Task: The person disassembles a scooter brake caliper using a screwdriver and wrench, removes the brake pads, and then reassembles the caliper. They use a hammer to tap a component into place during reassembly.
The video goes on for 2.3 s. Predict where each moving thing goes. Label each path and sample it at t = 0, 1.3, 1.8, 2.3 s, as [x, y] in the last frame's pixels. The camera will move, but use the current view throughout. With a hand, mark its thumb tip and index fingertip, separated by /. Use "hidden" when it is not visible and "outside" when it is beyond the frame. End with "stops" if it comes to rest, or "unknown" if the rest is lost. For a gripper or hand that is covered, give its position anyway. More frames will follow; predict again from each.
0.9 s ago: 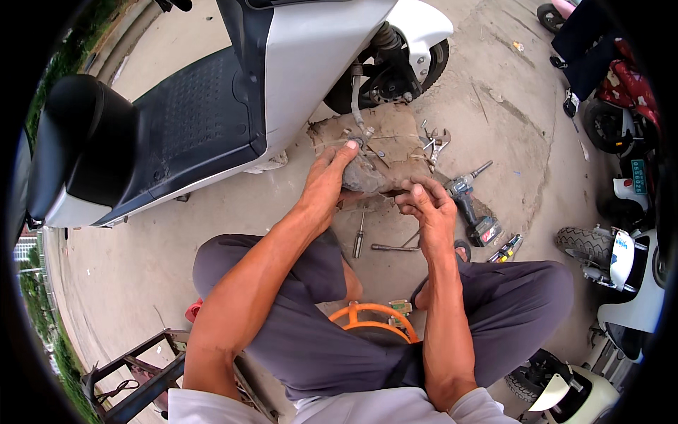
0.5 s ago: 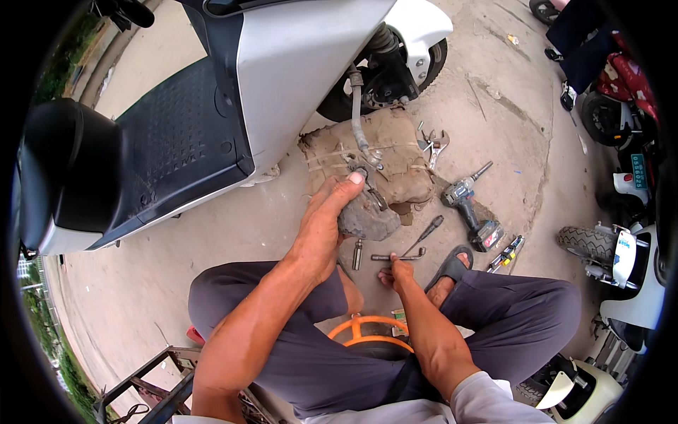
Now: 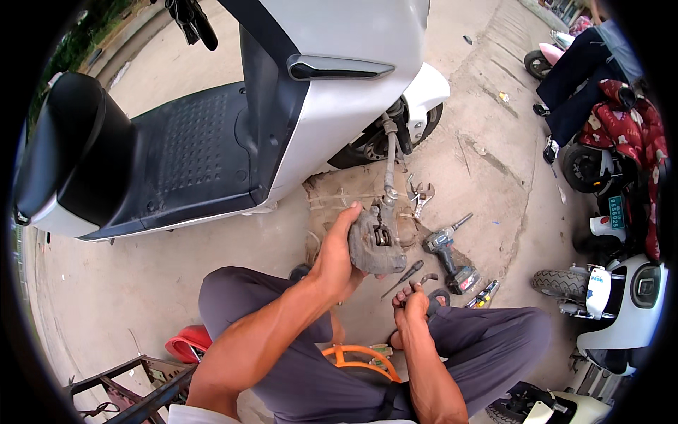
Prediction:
L-shaped metal socket wrench: [412, 288] [404, 256] [415, 267] [425, 261]
left hand: [353, 204]/[383, 218] [359, 213]/[358, 221] [356, 213]/[355, 220] [345, 210]/[355, 216]
right hand: [417, 284]/[411, 283] [415, 290]/[420, 273] [412, 291]/[418, 275] [424, 286]/[431, 273]

